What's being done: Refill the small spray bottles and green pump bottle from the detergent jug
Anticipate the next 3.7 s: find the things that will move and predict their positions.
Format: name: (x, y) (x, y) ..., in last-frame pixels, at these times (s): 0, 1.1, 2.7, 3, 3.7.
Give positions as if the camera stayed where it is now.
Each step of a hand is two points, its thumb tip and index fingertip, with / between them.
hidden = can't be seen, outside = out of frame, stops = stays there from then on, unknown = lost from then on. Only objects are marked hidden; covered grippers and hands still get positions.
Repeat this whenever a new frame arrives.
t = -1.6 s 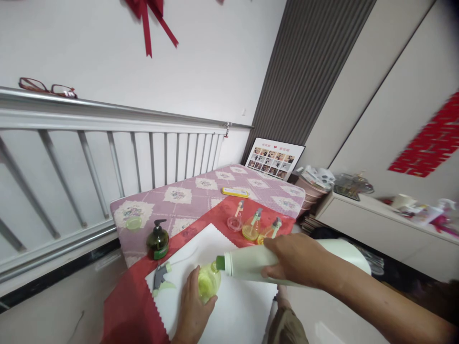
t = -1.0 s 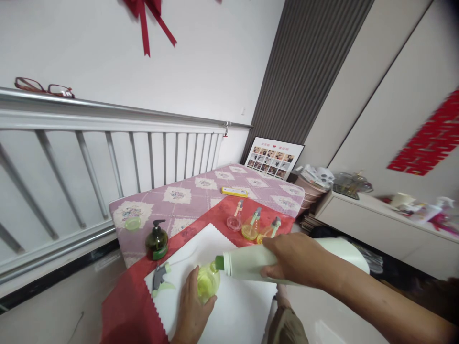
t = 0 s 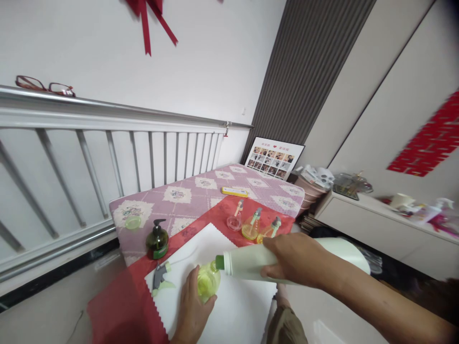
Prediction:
pale green detergent jug: (290, 262) (289, 261) (293, 278) (283, 283) (224, 233)
right hand: (268, 267)/(272, 257) (268, 268)/(272, 258) (272, 275)/(275, 267) (278, 268)/(278, 264) (230, 237)/(230, 234)

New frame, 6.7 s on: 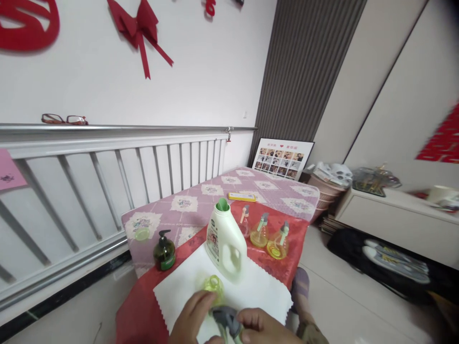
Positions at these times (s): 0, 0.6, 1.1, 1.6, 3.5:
yellow-green spray bottle body: (213, 290) (210, 297) (210, 298) (210, 297) (207, 301)
grey and green trigger spray head: (227, 322) (247, 233) (227, 248) (220, 268) (212, 273)
left hand: (209, 329)/(212, 295) (212, 314)/(198, 278) (211, 315)/(198, 281) (211, 312)/(200, 281) (206, 313)/(201, 280)
right hand: (235, 337)/(236, 339) (233, 249)/(235, 240) (220, 265)/(217, 255) (214, 282)/(210, 275) (209, 288)/(213, 283)

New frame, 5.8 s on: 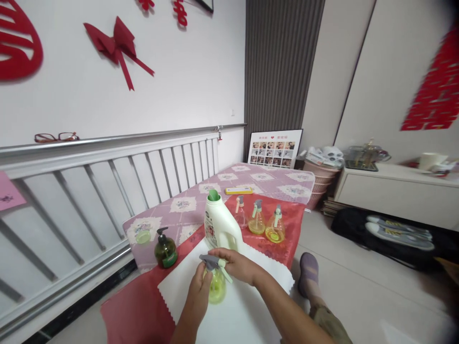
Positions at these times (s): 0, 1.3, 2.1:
left hand: (210, 267)/(210, 258) (215, 273)/(213, 265) (212, 273)/(212, 271)
right hand: (219, 270)/(207, 257) (211, 273)/(210, 267) (212, 269)/(209, 265)

